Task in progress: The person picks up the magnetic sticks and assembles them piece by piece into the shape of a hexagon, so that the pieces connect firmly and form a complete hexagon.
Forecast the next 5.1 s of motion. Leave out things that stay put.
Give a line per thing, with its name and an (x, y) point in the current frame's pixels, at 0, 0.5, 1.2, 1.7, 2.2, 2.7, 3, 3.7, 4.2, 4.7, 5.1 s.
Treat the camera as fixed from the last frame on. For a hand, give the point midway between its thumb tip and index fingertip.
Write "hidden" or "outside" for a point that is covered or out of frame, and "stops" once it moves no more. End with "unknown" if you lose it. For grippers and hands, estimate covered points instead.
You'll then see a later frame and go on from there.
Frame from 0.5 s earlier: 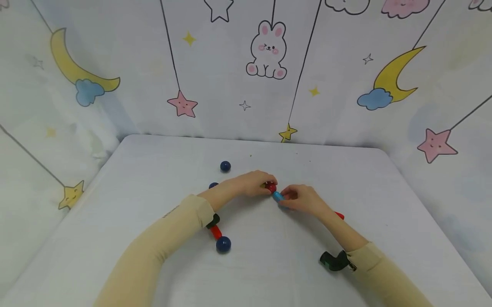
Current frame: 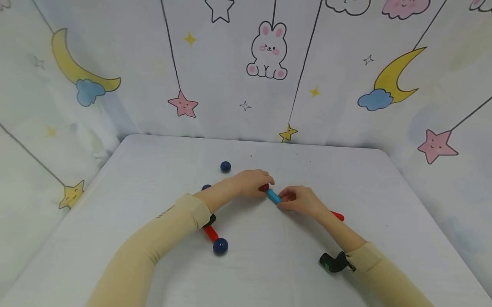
magnetic stick and ball assembly: (223, 188) (215, 188) (204, 192) stops
light blue magnetic stick: (274, 197) (268, 196) (257, 196) stops
dark blue magnetic ball: (225, 166) (225, 166) (225, 166) (232, 165) (274, 189) (271, 200) stops
red magnetic stick: (337, 216) (337, 216) (337, 216) (337, 216) (337, 216) (337, 216) (337, 216) (319, 213) (308, 211) (282, 213) (280, 214)
left hand: (271, 191) (267, 196) (256, 195) (256, 197) (256, 196) (257, 195) (263, 197) (271, 203) (271, 204) (271, 203) (267, 201)
right hand: (281, 202) (275, 199) (236, 164) (233, 166) (274, 189) (273, 201) (273, 201) (307, 204) (304, 214) (281, 209) (280, 206)

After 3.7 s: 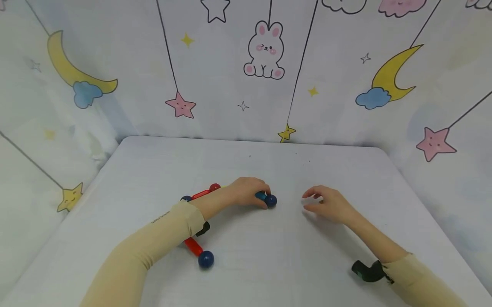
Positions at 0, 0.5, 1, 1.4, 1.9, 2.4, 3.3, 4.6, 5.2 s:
magnetic stick and ball assembly: (201, 194) (201, 194) (201, 194) (200, 194) (200, 195) (201, 195) (215, 198) (236, 213) (246, 211)
dark blue magnetic ball: (271, 200) (271, 201) (271, 201) (269, 202) (268, 201) (269, 201) (277, 208) hidden hidden
red magnetic stick: (317, 212) (305, 210) (279, 213) (279, 215) (278, 215) (269, 218) (268, 219) (261, 231) (270, 228)
left hand: (270, 203) (270, 203) (270, 203) (266, 201) (215, 259) (209, 263) (257, 241) (241, 196) (247, 187)
right hand: (306, 203) (303, 214) (280, 209) (279, 206) (274, 210) (273, 215) (273, 220) (255, 242) (265, 239)

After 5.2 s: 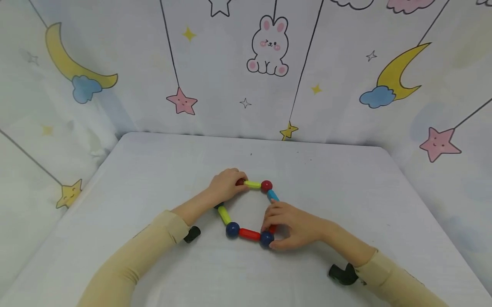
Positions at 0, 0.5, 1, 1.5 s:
magnetic stick and ball assembly: (248, 210) (251, 209) (258, 204) (258, 202)
light blue magnetic stick: (273, 197) (274, 197) (277, 189) (278, 186)
red magnetic stick: (273, 229) (276, 223) (282, 215) (282, 212)
left hand: (248, 185) (228, 200) (234, 199) (237, 194)
right hand: (267, 239) (275, 197) (278, 192) (279, 189)

